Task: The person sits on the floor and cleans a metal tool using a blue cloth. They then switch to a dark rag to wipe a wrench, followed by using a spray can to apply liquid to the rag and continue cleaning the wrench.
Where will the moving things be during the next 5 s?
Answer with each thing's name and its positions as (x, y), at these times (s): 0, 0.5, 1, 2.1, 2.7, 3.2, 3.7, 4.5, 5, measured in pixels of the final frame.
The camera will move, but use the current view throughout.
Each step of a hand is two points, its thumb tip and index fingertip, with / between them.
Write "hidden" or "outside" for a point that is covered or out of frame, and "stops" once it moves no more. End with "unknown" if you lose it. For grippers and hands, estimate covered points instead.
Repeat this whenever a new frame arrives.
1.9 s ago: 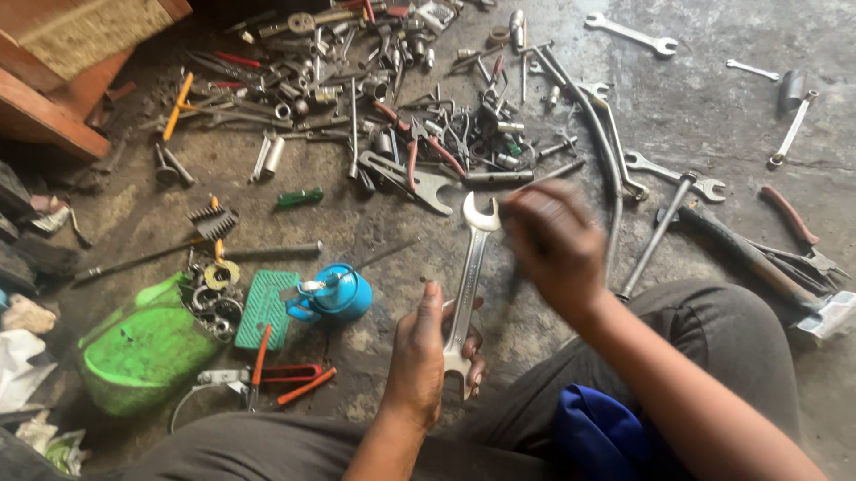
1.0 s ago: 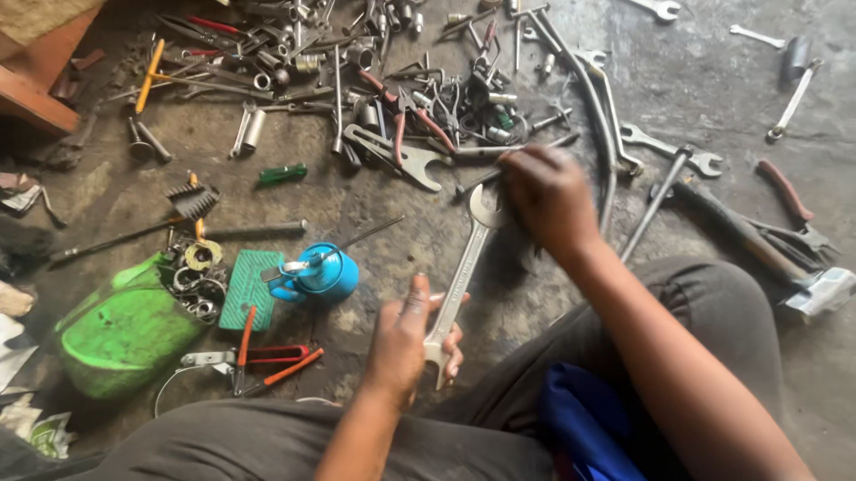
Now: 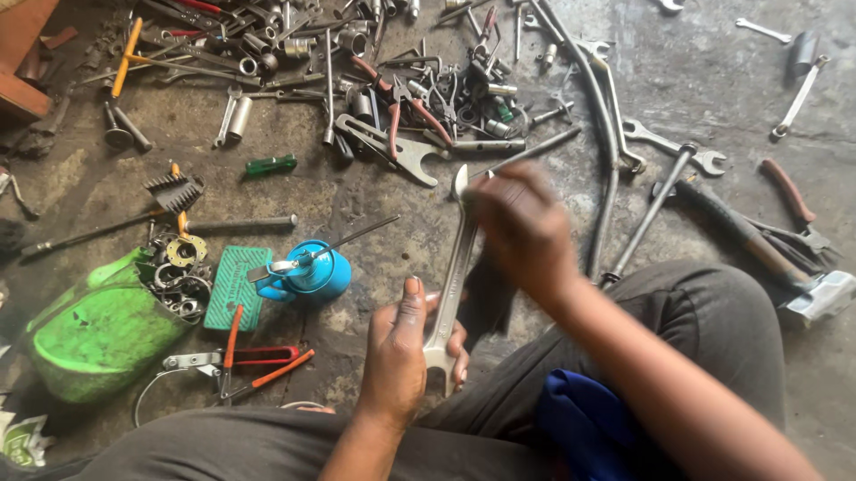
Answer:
large silver open-ended wrench: (453, 278) (446, 277) (442, 270) (434, 279) (435, 276) (454, 278) (427, 262) (438, 268) (457, 281)
dark rag: (488, 291) (486, 286) hidden (512, 251) (500, 254) (490, 264) (509, 259) (485, 271) (509, 277)
left hand: (408, 279)/(463, 306) (401, 288)/(452, 304) (380, 278)/(436, 295) (370, 281)/(448, 300) (373, 276)/(449, 295) (420, 290)/(451, 328) (427, 305)/(414, 299) (426, 316)/(416, 304) (438, 319)/(430, 308)
right hand: (469, 205)/(470, 193) (458, 237)/(467, 243) (427, 317)/(426, 313) (520, 183)/(516, 175) (515, 186)/(508, 180) (488, 183)/(487, 169) (510, 198)/(513, 180) (478, 207)/(479, 189) (489, 207)/(490, 191)

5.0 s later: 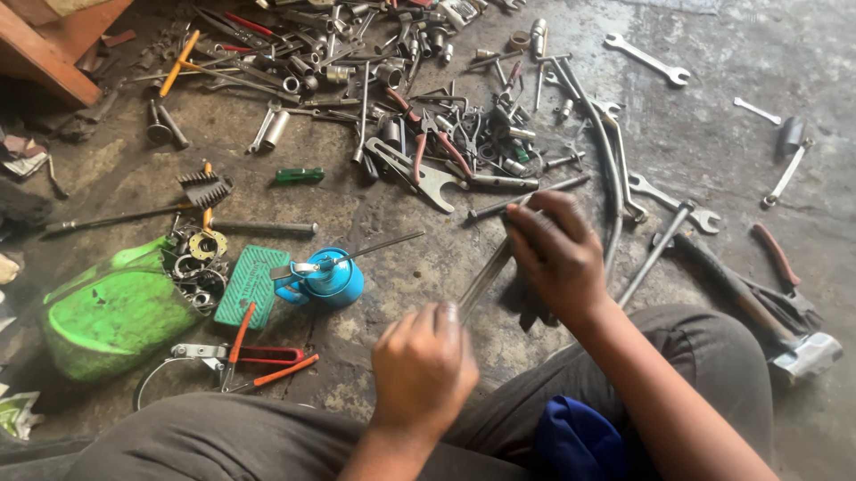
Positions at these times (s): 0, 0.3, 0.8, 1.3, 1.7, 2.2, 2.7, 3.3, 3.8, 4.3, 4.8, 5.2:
large silver open-ended wrench: (479, 286) (481, 274) (477, 276) (456, 274) (451, 275) (455, 275) (447, 284) (453, 273) (452, 271) (438, 280) (463, 269) (484, 269)
dark rag: (527, 289) (541, 251) (536, 254) (487, 307) (496, 292) (469, 317) (477, 304) (460, 328) (491, 285) (458, 322) (496, 261) (478, 297)
left hand: (457, 321)/(450, 309) (456, 320)/(451, 308) (452, 326)/(454, 307) (443, 312)/(429, 295) (444, 310)/(430, 295) (439, 315)/(430, 294) (439, 313)/(428, 298) (439, 313)/(431, 296) (449, 316)/(437, 306) (437, 321)/(437, 323) (451, 323)/(458, 325) (465, 323)/(490, 330)
right hand: (513, 220)/(517, 205) (552, 191)/(558, 178) (543, 189)/(547, 175) (475, 247)/(475, 234) (472, 233)/(483, 228) (464, 274)/(470, 274) (466, 248)/(480, 251) (452, 290)/(465, 287) (507, 219)/(521, 221) (466, 255)/(474, 262) (528, 210)/(533, 205) (489, 263)/(476, 254)

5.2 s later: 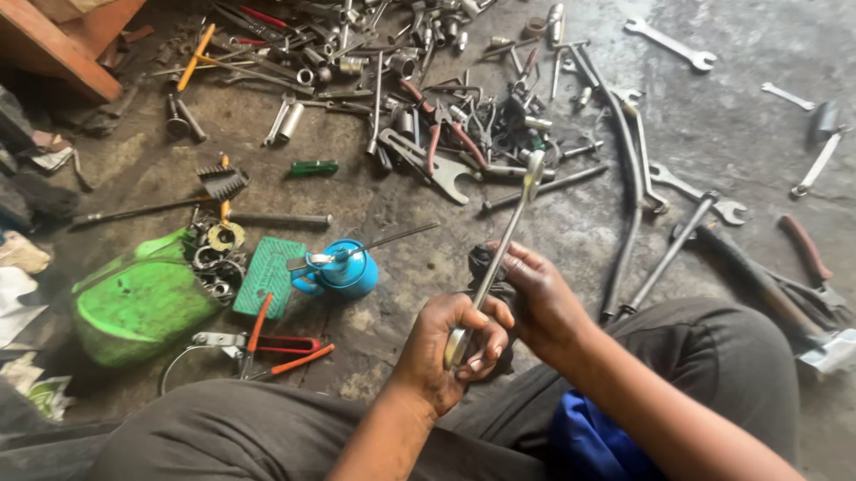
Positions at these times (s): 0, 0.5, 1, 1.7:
dark rag: (490, 287) (504, 306) (532, 283) (508, 298)
left hand: (477, 313)/(502, 319) (485, 313)/(489, 313) (492, 311)/(479, 282) (471, 316)/(464, 286)
right hand: (500, 254)/(487, 245) (502, 252)/(486, 245) (547, 223)/(522, 221) (535, 235)/(491, 243)

